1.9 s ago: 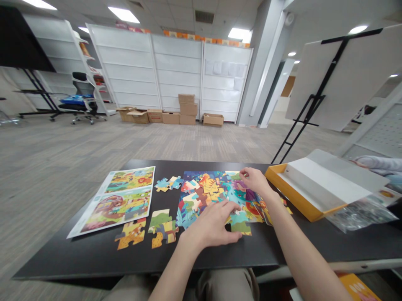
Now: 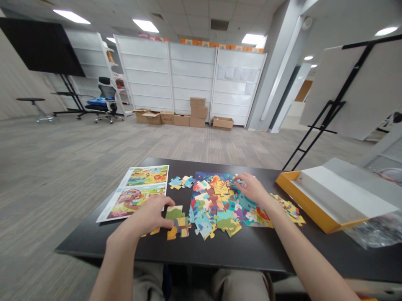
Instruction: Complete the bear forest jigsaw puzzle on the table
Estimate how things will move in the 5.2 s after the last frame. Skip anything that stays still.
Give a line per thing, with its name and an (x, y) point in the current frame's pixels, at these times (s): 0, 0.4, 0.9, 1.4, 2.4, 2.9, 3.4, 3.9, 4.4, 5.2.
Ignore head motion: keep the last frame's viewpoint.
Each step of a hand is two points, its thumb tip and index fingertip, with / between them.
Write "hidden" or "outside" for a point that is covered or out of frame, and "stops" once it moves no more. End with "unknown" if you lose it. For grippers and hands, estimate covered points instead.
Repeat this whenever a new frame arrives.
green puzzle piece with cream edge: (174, 213) (174, 210) (173, 209) (175, 196) (221, 171) (201, 173) stops
yellow-orange striped puzzle piece: (221, 188) (221, 189) (235, 200) (238, 206) stops
left hand: (171, 224)/(173, 209) (173, 218)/(172, 208) (176, 206)/(173, 206) (170, 191)/(174, 188) (220, 203)/(212, 192) (230, 214)/(221, 199) (230, 217)/(222, 203) (230, 217)/(223, 202) (177, 204)/(178, 203) (179, 218)/(179, 210)
right hand: (235, 183)/(234, 182) (221, 195)/(217, 189) (238, 210)/(232, 201) (242, 217)/(235, 206) (223, 171)/(224, 169) (206, 170)/(204, 169) (201, 181)/(200, 174) (201, 179)/(198, 174) (201, 168)/(200, 163) (226, 183)/(226, 183)

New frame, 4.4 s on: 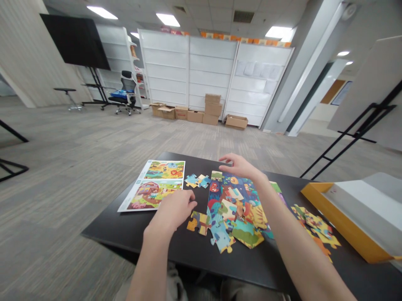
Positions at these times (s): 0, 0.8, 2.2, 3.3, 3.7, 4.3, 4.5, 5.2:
cream and green puzzle piece: (227, 209) (227, 209) (230, 208) (235, 177) (228, 178) stops
left hand: (195, 204)/(195, 202) (196, 219)/(196, 209) (218, 212)/(223, 197) (219, 194)/(220, 186) (222, 192)/(220, 182) (222, 193)/(220, 183) (222, 193)/(220, 182) (204, 185)/(203, 176)
right hand: (220, 168)/(219, 163) (248, 187)/(246, 187) (251, 189)/(251, 194) (235, 177)/(236, 173) (230, 176)/(230, 174) (227, 176)/(227, 174) (224, 178)/(223, 174) (222, 181)/(222, 175)

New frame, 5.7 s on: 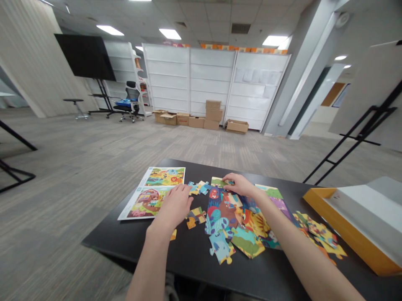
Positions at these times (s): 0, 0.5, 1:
left hand: (190, 197)/(192, 189) (193, 212)/(192, 203) (190, 220)/(196, 206)
right hand: (224, 187)/(222, 182) (226, 180)/(223, 174) (249, 198)/(248, 200)

